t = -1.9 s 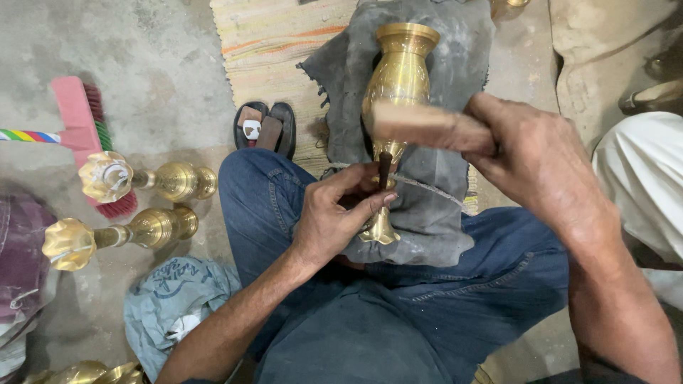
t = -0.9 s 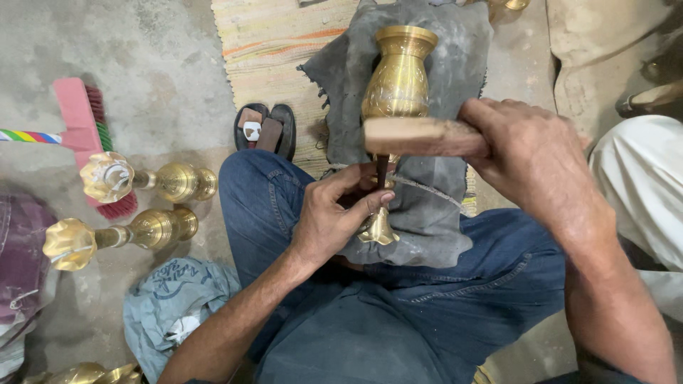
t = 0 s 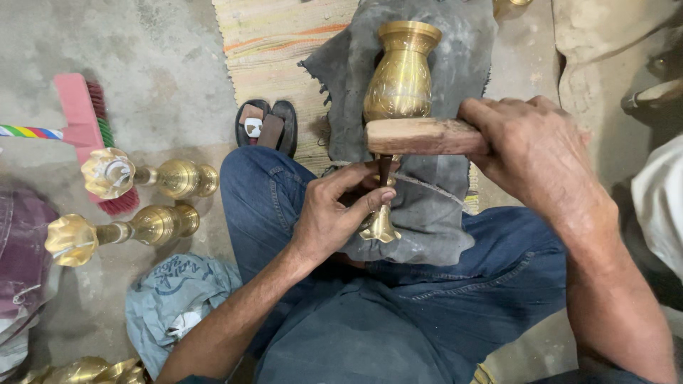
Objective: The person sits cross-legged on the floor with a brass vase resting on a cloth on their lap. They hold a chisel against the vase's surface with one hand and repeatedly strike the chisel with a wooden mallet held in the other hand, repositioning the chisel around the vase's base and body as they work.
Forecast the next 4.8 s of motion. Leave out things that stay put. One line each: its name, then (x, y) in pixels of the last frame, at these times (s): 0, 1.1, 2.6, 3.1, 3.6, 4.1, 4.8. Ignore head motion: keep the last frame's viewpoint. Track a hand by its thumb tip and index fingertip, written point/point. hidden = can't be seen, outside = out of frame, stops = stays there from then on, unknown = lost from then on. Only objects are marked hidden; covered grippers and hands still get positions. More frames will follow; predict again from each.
wooden mallet stick: (454, 138) (452, 135) (455, 105) (450, 140) (448, 130) (417, 228) (379, 263)
dark metal chisel: (384, 172) (384, 169) (381, 173) (380, 173) (379, 173) (314, 158) (346, 160)
left hand: (391, 196)/(389, 168) (391, 197)/(389, 166) (386, 198)/(385, 168) (386, 198)/(380, 173) (383, 197)/(383, 169) (333, 175)/(328, 151) (358, 182)/(356, 154)
right hand: (467, 143)/(472, 118) (462, 160)/(472, 132) (464, 141)/(489, 127) (466, 150)/(470, 127) (458, 146)/(473, 124) (417, 225)/(409, 192) (391, 244)/(382, 226)

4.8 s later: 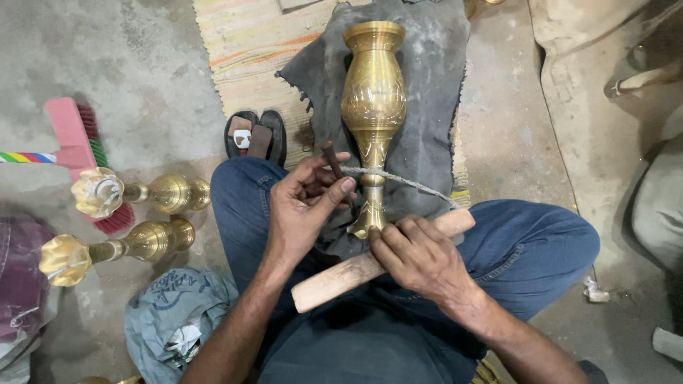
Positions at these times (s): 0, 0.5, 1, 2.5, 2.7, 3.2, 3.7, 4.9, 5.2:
wooden mallet stick: (374, 265) (407, 250) (445, 147) (443, 150) (445, 150) (455, 129) (445, 152) (449, 137) (448, 149)
dark metal chisel: (334, 165) (366, 172) (387, 172) (384, 171) (385, 170) (386, 169) (385, 171) (386, 165) (383, 171)
left hand: (348, 186)/(344, 159) (371, 195)/(368, 165) (387, 196)/(381, 167) (387, 196)/(379, 172) (387, 194)/(379, 172) (387, 196)/(383, 168) (386, 197)/(379, 171) stops
right hand: (385, 245)/(374, 228) (414, 243)/(414, 218) (461, 178)/(458, 129) (462, 167)/(473, 144) (456, 167)/(473, 144) (458, 163)/(475, 145) (460, 168)/(471, 145) (458, 158)/(474, 143) (460, 170)/(471, 146)

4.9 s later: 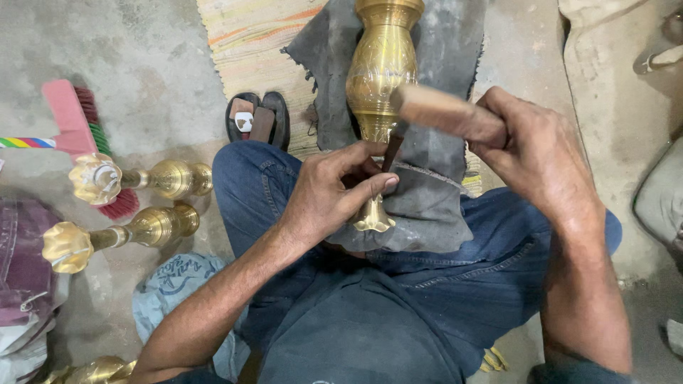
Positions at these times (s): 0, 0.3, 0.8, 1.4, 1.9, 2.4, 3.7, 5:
wooden mallet stick: (461, 119) (459, 132) (456, 131) (458, 130) (462, 122) (458, 121) (461, 103) (455, 126)

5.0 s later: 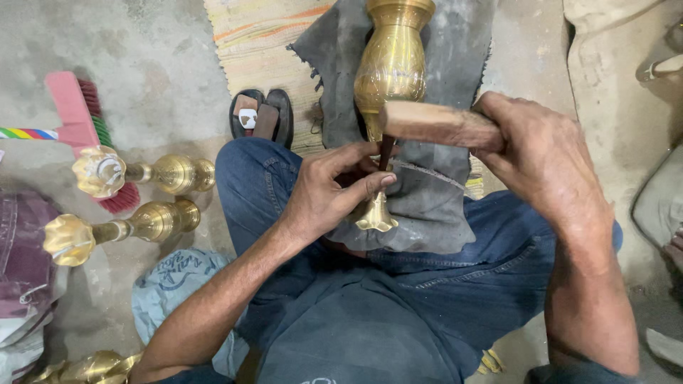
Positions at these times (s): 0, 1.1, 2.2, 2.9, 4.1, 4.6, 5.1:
right hand: (478, 149)/(488, 122) (470, 146)/(482, 123) (472, 144)/(488, 120) (470, 142)/(487, 117) (471, 146)/(481, 116) (473, 140)/(483, 111) (472, 136)/(483, 106)

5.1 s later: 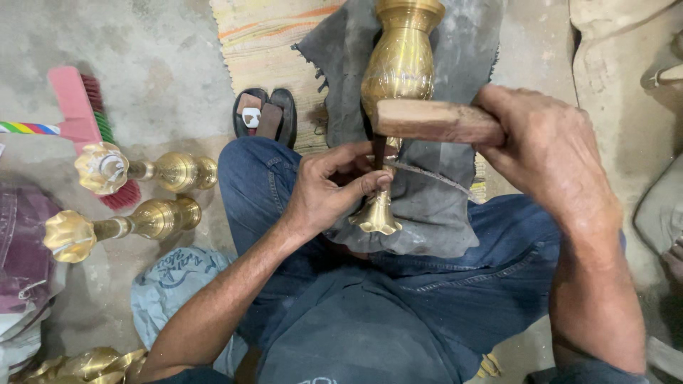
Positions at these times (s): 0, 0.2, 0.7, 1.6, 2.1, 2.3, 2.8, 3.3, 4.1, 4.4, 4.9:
wooden mallet stick: (457, 123) (457, 127) (458, 112) (393, 238) (482, 160) (473, 144) (472, 133) (463, 115) (415, 226) (392, 244) (389, 240)
dark metal chisel: (379, 154) (379, 154) (378, 154) (292, 148) (384, 161) (382, 157) (385, 160) (383, 157) (253, 140) (307, 152) (340, 150)
left hand: (384, 177)/(384, 146) (384, 180)/(382, 150) (384, 181)/(384, 149) (310, 163)/(303, 144) (389, 185)/(385, 149) (389, 182)/(382, 146) (388, 183)/(381, 150) (391, 183)/(378, 152) (280, 149)/(262, 129) (327, 164)/(316, 143) (355, 169)/(347, 137)
right hand: (477, 139)/(489, 109) (478, 146)/(490, 116) (475, 136)/(496, 112) (401, 247)/(399, 216) (462, 194)/(489, 177) (477, 176)/(491, 134) (481, 148)/(492, 118) (476, 148)/(488, 122) (422, 224)/(430, 201) (412, 251)/(403, 217) (401, 251)/(401, 223)

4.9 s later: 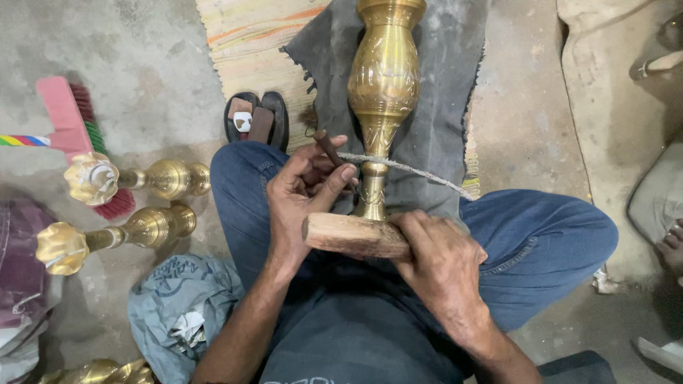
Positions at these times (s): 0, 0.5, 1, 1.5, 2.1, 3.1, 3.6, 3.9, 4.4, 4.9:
wooden mallet stick: (384, 240) (421, 205) (470, 93) (466, 64) (461, 105) (469, 123) (458, 117) (453, 113) (468, 122) (471, 117)
dark metal chisel: (332, 153) (352, 163) (361, 160) (361, 159) (363, 159) (365, 160) (367, 154) (365, 154) (363, 160) (353, 166)
left hand: (348, 171)/(339, 139) (372, 179)/(359, 151) (375, 173)/(359, 149) (373, 173)/(357, 153) (374, 174)/(363, 149) (374, 176)/(365, 150) (376, 175)/(364, 147) (374, 174)/(362, 144) (374, 176)/(365, 146) (366, 177)/(355, 167)
right hand: (397, 250)/(396, 223) (414, 228)/(433, 208) (467, 104)/(474, 72) (453, 115)/(477, 76) (481, 125)/(493, 89) (470, 131)/(485, 107) (476, 128)/(493, 99) (468, 135)/(487, 105) (472, 130)/(489, 102) (463, 119)/(477, 88)

